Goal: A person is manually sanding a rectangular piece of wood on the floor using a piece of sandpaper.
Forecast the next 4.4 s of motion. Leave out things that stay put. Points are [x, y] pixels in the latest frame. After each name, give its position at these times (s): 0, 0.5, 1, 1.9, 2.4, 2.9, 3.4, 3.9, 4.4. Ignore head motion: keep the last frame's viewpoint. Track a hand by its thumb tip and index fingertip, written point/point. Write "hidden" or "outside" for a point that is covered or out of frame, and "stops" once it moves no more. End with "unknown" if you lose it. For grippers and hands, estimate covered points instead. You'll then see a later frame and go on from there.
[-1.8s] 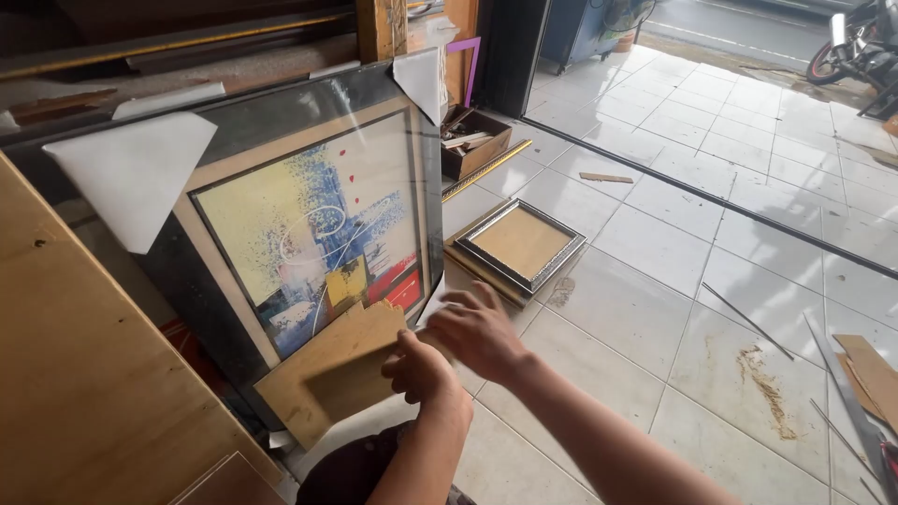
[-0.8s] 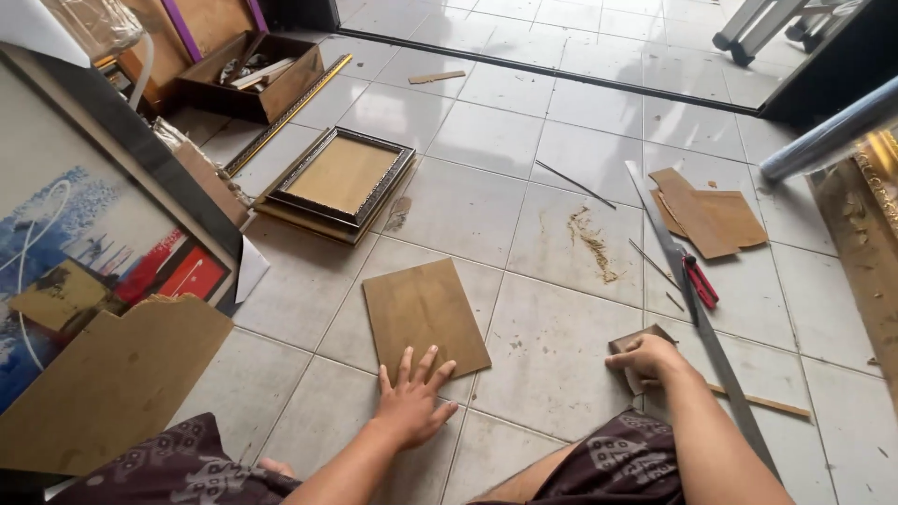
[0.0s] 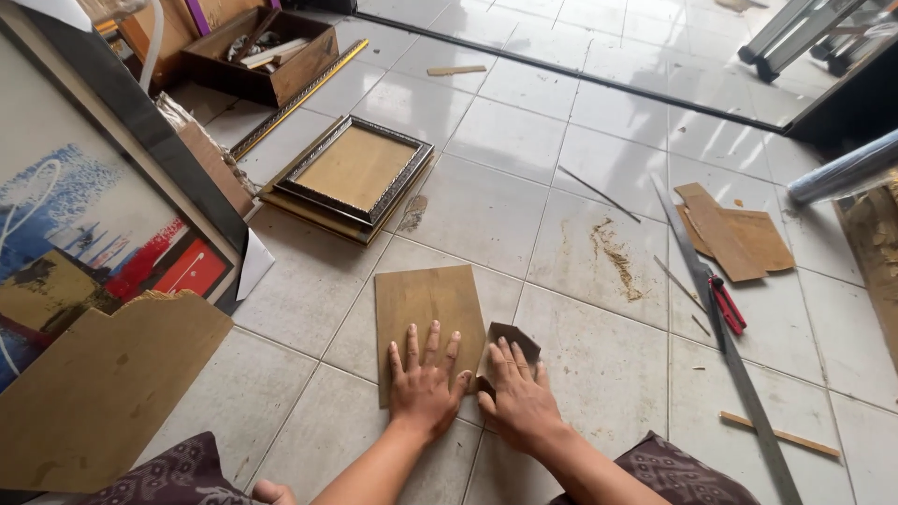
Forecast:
dark folded piece of sandpaper: [509, 356] [479, 261] [503, 383] [487, 302] [495, 344] [483, 287] [501, 385] [478, 267] [507, 409]
right hand: [480, 393]/[492, 346] [449, 284]/[465, 258] [470, 415]/[485, 371] [463, 325]/[472, 295] [470, 367]/[481, 335] [458, 313]/[469, 280] [479, 411]/[482, 372] [460, 286]/[463, 263] [482, 444]/[487, 400]

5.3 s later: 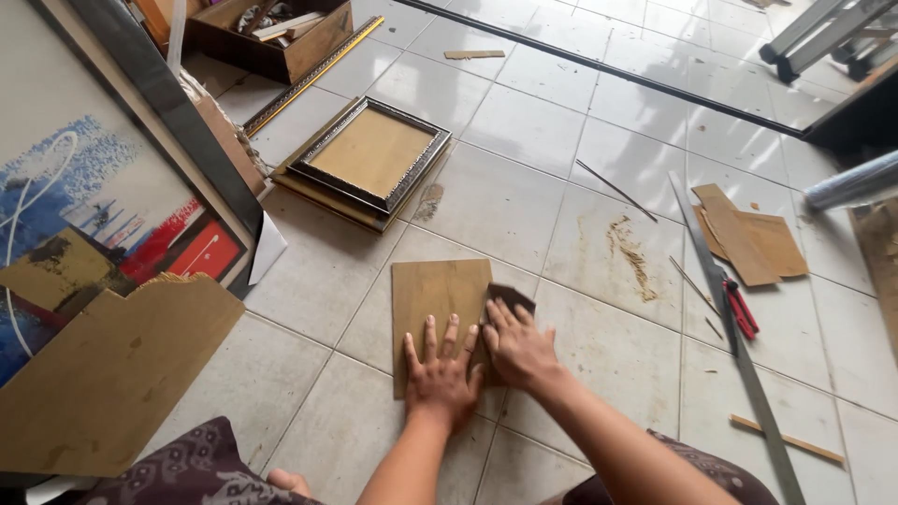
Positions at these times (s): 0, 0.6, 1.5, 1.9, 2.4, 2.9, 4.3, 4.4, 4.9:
rectangular brown wooden board: [446, 325] [445, 324] [432, 344] [425, 336] [435, 326] [435, 329] [418, 346] stops
dark folded piece of sandpaper: [509, 309] [507, 303] [505, 374] [547, 351] [524, 332] [502, 289] [510, 383] [504, 360] [493, 303]
left hand: [483, 367]/[475, 326] [483, 365]/[475, 324] [465, 387]/[456, 357] [469, 413]/[477, 363] [476, 374]/[468, 320] [467, 378]/[460, 327] [468, 361]/[458, 322] stops
right hand: [486, 328]/[489, 303] [483, 318]/[489, 294] [515, 383]/[501, 369] [531, 372]/[533, 368] [513, 349]/[501, 335] [499, 313]/[481, 290] [493, 411]/[491, 378] [486, 385]/[486, 353] [477, 324]/[476, 303]

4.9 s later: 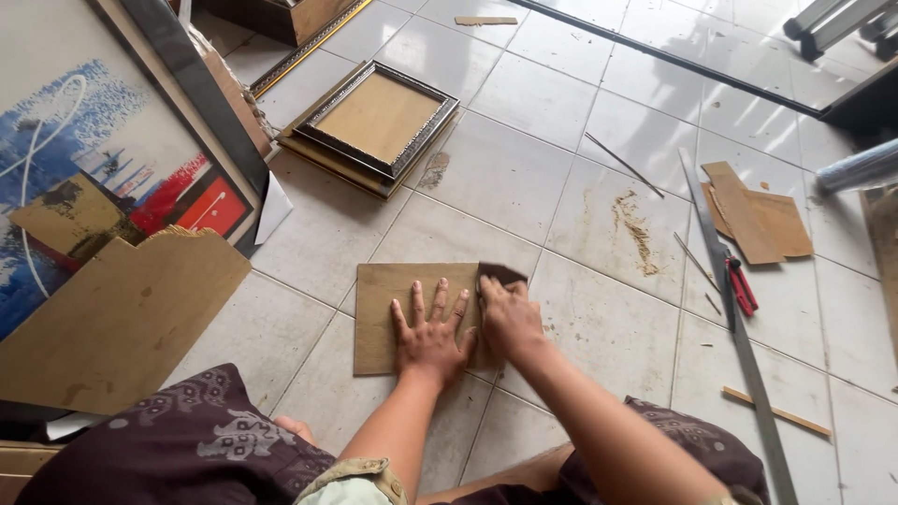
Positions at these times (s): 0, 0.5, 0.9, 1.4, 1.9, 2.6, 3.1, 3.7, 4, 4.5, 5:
dark folded piece of sandpaper: [501, 281] [506, 320] [497, 264] [510, 347] [497, 264] [545, 325] [539, 344] [526, 335] [504, 329] [496, 286] [503, 352]
left hand: [474, 333]/[466, 295] [473, 332]/[464, 295] [474, 333]/[465, 294] [472, 332]/[463, 294] [473, 334]/[464, 294] [457, 415]/[449, 358] [480, 413]/[470, 355] [483, 366]/[474, 309] [478, 335]/[471, 293] [467, 336]/[465, 299] [467, 337]/[465, 299]
right hand: [484, 300]/[483, 280] [485, 341]/[487, 315] [478, 282]/[478, 261] [488, 370]/[491, 342] [480, 287]/[481, 262] [550, 338]/[549, 335] [524, 366]/[521, 355] [518, 361]/[516, 330] [479, 345]/[490, 314] [479, 301]/[483, 279] [486, 374]/[489, 343]

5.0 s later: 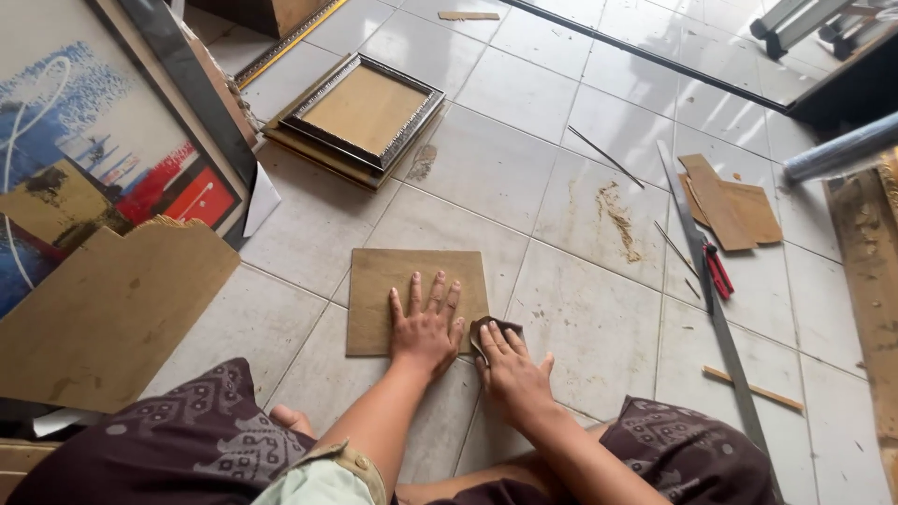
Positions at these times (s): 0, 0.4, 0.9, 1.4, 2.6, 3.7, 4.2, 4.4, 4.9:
rectangular brown wooden board: [418, 302] [417, 301] [417, 302] [416, 302] [441, 279] [439, 278] [434, 277] [437, 277] [440, 284]
dark folded piece of sandpaper: [495, 337] [483, 257] [496, 352] [483, 255] [495, 331] [493, 322] [485, 234] [489, 285] [552, 323]
left hand: [459, 323]/[456, 287] [460, 323]/[457, 287] [462, 320]/[457, 283] [463, 323]/[455, 285] [457, 330]/[458, 296] [469, 329]/[461, 294] [468, 327]/[457, 291] [467, 323]/[459, 290] [449, 372]/[433, 326]
right hand: [479, 358]/[481, 329] [468, 273]/[471, 251] [478, 375]/[481, 343] [465, 272]/[467, 248] [488, 367]/[487, 325] [477, 340]/[482, 320] [472, 244]/[475, 234] [475, 304]/[475, 286] [549, 352]/[548, 329]

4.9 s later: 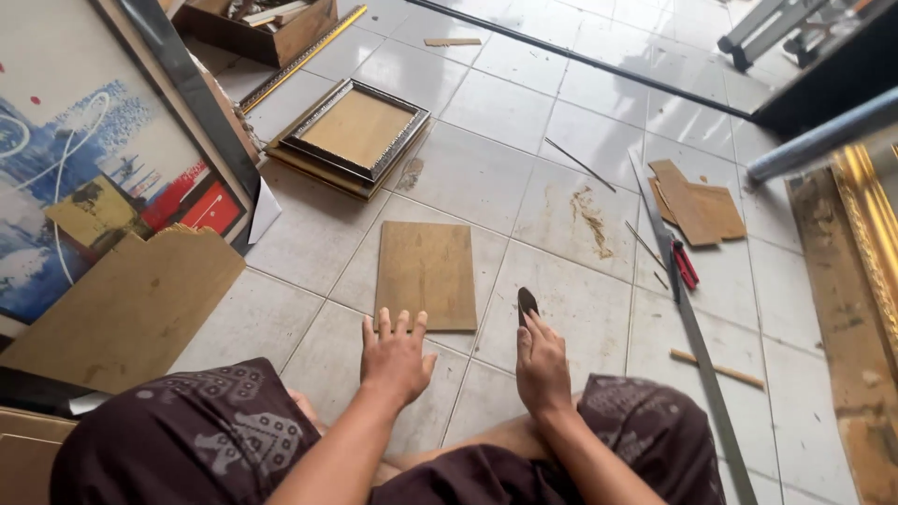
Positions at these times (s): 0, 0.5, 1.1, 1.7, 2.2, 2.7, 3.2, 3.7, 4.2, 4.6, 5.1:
dark folded piece of sandpaper: [528, 306] [477, 308] [476, 231] [484, 274] [480, 249] [482, 303] [479, 233] [485, 337] [475, 225] [481, 308] [478, 249]
left hand: [436, 354]/[421, 314] [448, 317]/[436, 279] [448, 321]/[439, 284] [449, 318]/[441, 292] [450, 317]/[447, 287] stops
right hand: [525, 330]/[525, 313] [473, 328]/[477, 308] [466, 243]/[473, 228] [477, 298]/[477, 272] [473, 270]/[473, 243] [479, 329]/[476, 300] [473, 257]/[474, 231] [480, 360]/[477, 330] [472, 240]/[470, 220] [478, 339]/[475, 306] [469, 267]/[474, 245]

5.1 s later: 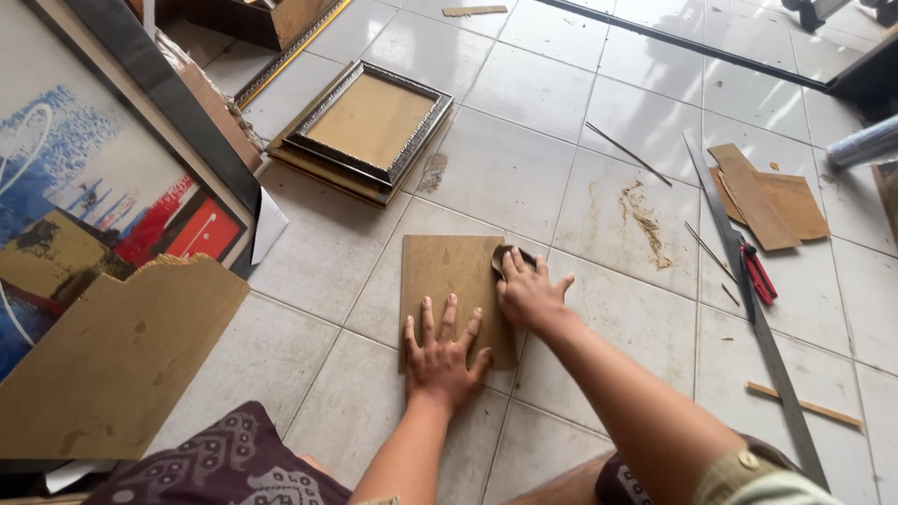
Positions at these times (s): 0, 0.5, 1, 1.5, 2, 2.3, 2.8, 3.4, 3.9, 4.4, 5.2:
rectangular brown wooden board: [457, 300] [454, 304] [451, 301] [451, 302] [439, 322] [433, 334] [438, 317] [450, 316] [449, 304] stops
dark folded piece of sandpaper: [512, 262] [517, 315] [516, 326] [510, 254] [537, 349] [553, 329] [555, 315] [542, 315] [529, 316] [518, 261] [504, 244]
left hand: [489, 352]/[480, 312] [487, 350]/[478, 311] [485, 349]/[476, 311] [486, 351]/[477, 316] [476, 362]/[453, 338] [483, 394]/[463, 346] [462, 388]/[483, 350] [482, 382]/[476, 338] [488, 341]/[475, 299] [500, 347]/[475, 298] [498, 347]/[473, 301]
right hand: [503, 284]/[508, 257] [508, 346]/[509, 309] [503, 349]/[509, 316] [504, 280]/[503, 252] [553, 373]/[534, 352] [564, 356]/[555, 336] [558, 344]/[550, 322] [537, 346]/[533, 317] [513, 340]/[522, 310] [506, 279]/[508, 256] [493, 262]/[496, 242]

